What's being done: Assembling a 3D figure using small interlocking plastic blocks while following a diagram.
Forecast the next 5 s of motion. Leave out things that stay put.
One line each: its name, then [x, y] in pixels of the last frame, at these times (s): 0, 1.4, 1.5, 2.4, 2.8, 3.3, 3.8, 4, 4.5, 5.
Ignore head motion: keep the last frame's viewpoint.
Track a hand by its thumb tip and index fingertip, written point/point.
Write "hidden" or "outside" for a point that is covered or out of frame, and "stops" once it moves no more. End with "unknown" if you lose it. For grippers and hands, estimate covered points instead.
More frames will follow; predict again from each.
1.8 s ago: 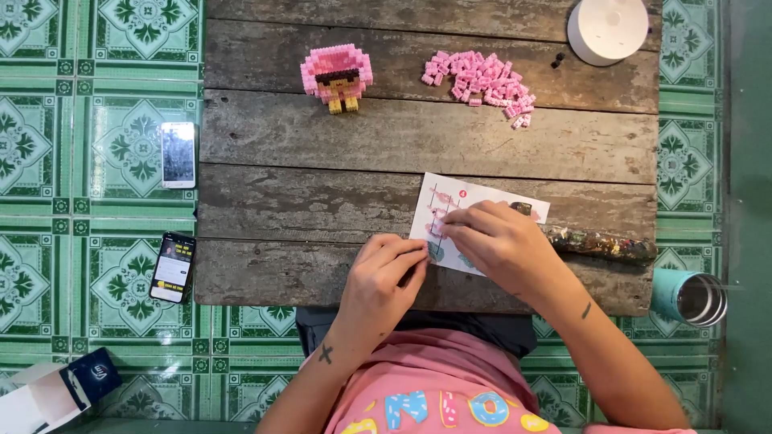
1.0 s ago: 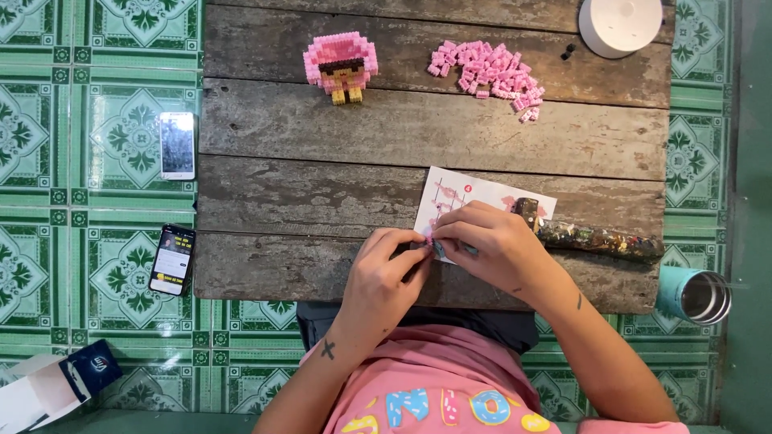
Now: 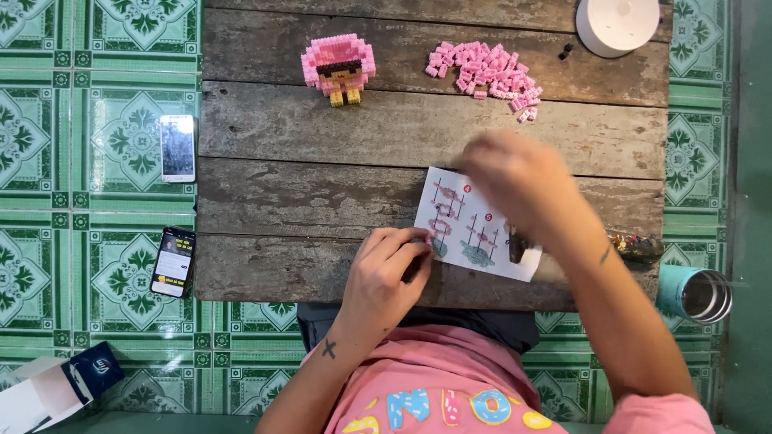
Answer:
right hand: [469, 163]/[466, 165] [458, 245]/[453, 244] [457, 245]/[453, 243] [452, 246]/[448, 246] [444, 247]/[444, 246] [522, 137]/[521, 128] [506, 162]/[497, 160] [462, 240]/[460, 244] [455, 246]/[451, 244] [454, 245]/[452, 247]

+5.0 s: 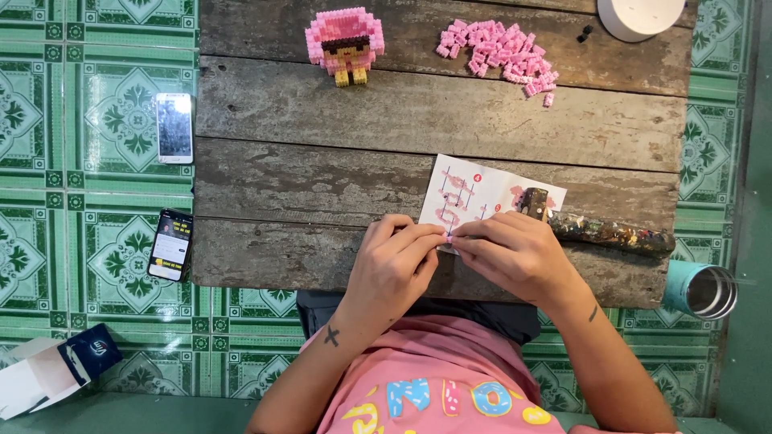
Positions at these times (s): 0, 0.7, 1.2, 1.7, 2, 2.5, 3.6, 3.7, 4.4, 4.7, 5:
pink block assembly: [448, 239] [449, 237] [432, 213] [437, 205] [428, 204] [437, 221] [441, 226] [441, 226] [458, 232] [457, 235] [456, 240]
small pink block: [549, 100] [549, 100] hidden hidden hidden hidden [454, 230] [455, 230] hidden hidden hidden
left hand: [432, 241]/[446, 240] [433, 246]/[445, 238] [412, 255]/[431, 220] [411, 240]/[432, 208] [414, 225]/[427, 215] [440, 234]/[442, 220] [433, 231]/[439, 228] [434, 231]/[440, 228] [435, 232]/[442, 215] [439, 244]/[447, 230] outside
right hand: [460, 240]/[458, 241] [506, 200]/[508, 195] [546, 118]/[539, 108] [480, 247]/[471, 234] [481, 233]/[468, 233] [481, 225]/[471, 222] [462, 231]/[457, 235] [462, 230]/[457, 236] [493, 234]/[485, 237] [476, 242]/[473, 241] [474, 247]/[473, 235]

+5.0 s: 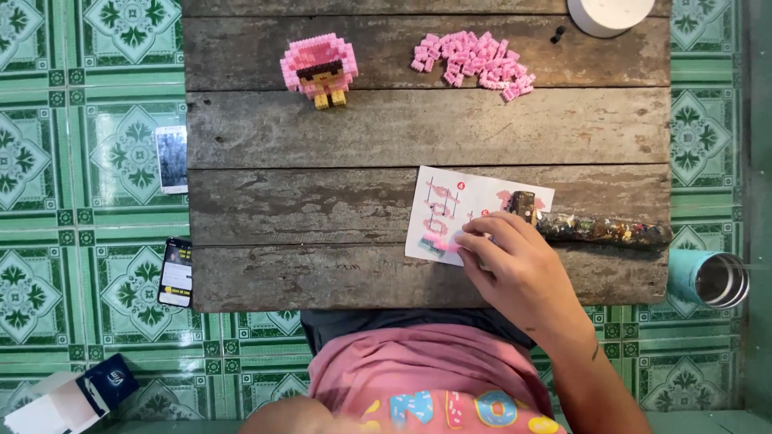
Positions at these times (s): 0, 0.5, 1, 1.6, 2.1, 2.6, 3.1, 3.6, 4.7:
pink block assembly: [442, 245] [475, 278] stops
left hand: outside [559, 341]/[565, 370] [440, 83]/[458, 71] [447, 90]/[451, 87] [451, 105]/[453, 99] [462, 70]/[469, 56] [469, 70]/[471, 55] [468, 71]/[470, 58] [444, 102]/[445, 98]
right hand: [462, 251]/[458, 240] [497, 121]/[493, 105] [480, 74]/[475, 71] [478, 105]/[469, 94] [496, 80]/[493, 64] [489, 83]/[486, 69] [492, 74]/[489, 54] [489, 77]/[490, 57] [477, 108]/[473, 94]

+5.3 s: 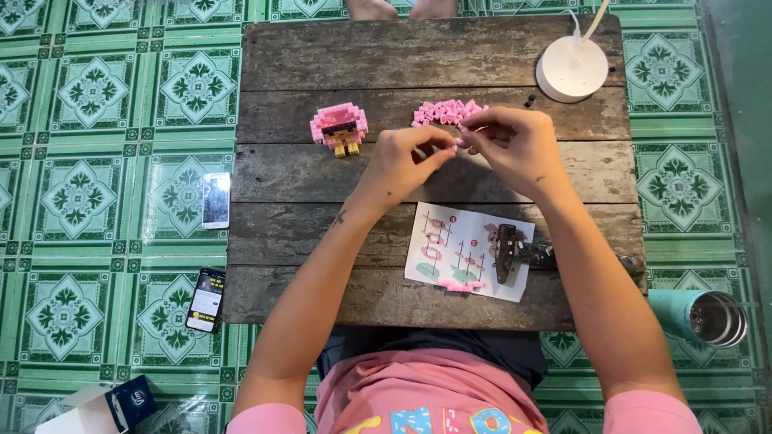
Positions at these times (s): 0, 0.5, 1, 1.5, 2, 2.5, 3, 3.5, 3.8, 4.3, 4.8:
pink block assembly: [460, 286] [460, 286] [460, 286] [460, 286] [460, 286] [460, 299] [427, 278] stops
small pink block piece: [460, 141] [451, 137] [454, 140] [455, 141] [455, 161] [456, 181] [439, 233] [438, 233] [426, 264] [426, 267] hidden
left hand: [447, 153]/[453, 143] [448, 149]/[449, 132] [448, 151]/[451, 136] [445, 152]/[452, 139] [438, 194]/[452, 179] [448, 301]/[445, 296] [415, 267]/[427, 265] [431, 290]/[421, 275] stops
right hand: [472, 136]/[465, 122] [463, 140]/[459, 129] [461, 142]/[460, 130] [460, 142]/[459, 130] [458, 157]/[451, 149] [455, 189]/[446, 176] [448, 237]/[446, 233] [446, 236]/[449, 234] [439, 266]/[439, 264] [436, 268]/[436, 268] [435, 251]/[434, 253]

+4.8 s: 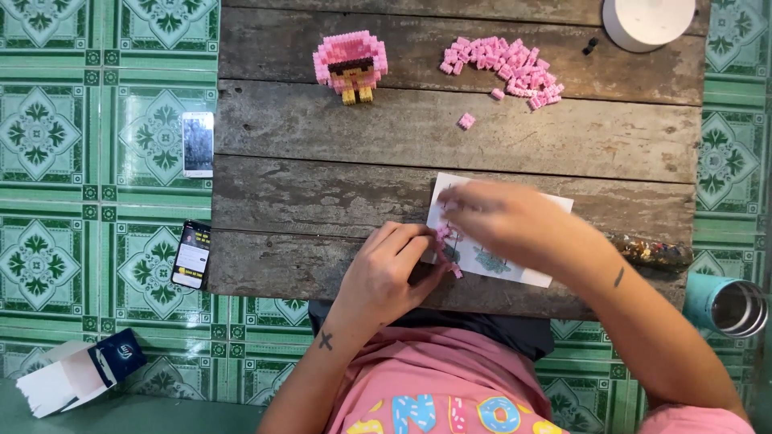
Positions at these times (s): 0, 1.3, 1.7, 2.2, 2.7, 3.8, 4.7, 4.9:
pink block assembly: [444, 253] [436, 235] [436, 232] [437, 236] [437, 237] [439, 245] stops
square pink block piece: [467, 121] [473, 216] [464, 232] [453, 252] [452, 253] hidden hidden hidden
small pink block: [497, 94] [497, 94] [497, 94] [497, 94] [497, 94] hidden [443, 217] [443, 215]
left hand: [444, 258]/[435, 242] [437, 252]/[434, 234] [436, 247]/[434, 231] [437, 247]/[435, 231] [436, 246]/[436, 232] [435, 260]/[432, 240] [438, 261]/[442, 221] [437, 258]/[442, 219]
right hand: [454, 216]/[452, 217] [483, 221]/[475, 209] [475, 243]/[472, 245] [462, 253]/[459, 253] [466, 253]/[461, 254] [491, 114]/[500, 113] [465, 219]/[461, 221] [465, 217]/[462, 219]

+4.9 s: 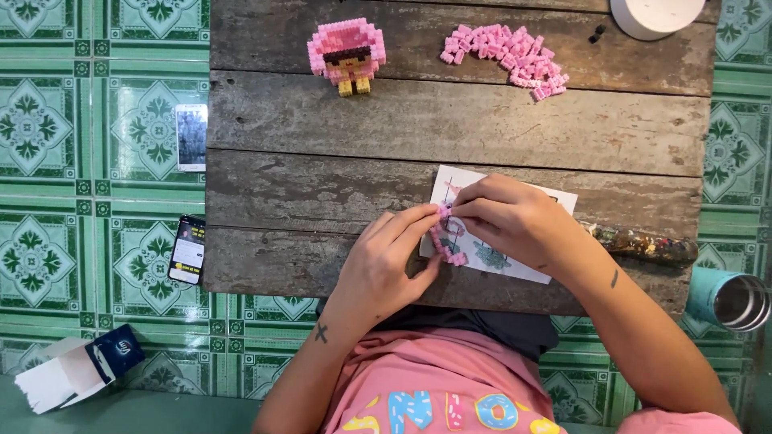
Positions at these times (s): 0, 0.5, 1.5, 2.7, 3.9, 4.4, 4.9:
pink block assembly: [439, 242] [440, 241] [457, 254] [450, 254] [459, 260] stops
left hand: [436, 253]/[443, 215] [441, 253]/[443, 217] [446, 257]/[442, 223] [447, 260]/[451, 237] [449, 260]/[448, 238] [448, 264]/[446, 238] [448, 267]/[447, 239]
right hand: [466, 212]/[463, 214] [468, 216]/[459, 212] [525, 75]/[525, 67] [470, 243]/[468, 241] [482, 196]/[484, 194] [536, 87]/[533, 76] [491, 215]/[488, 201]

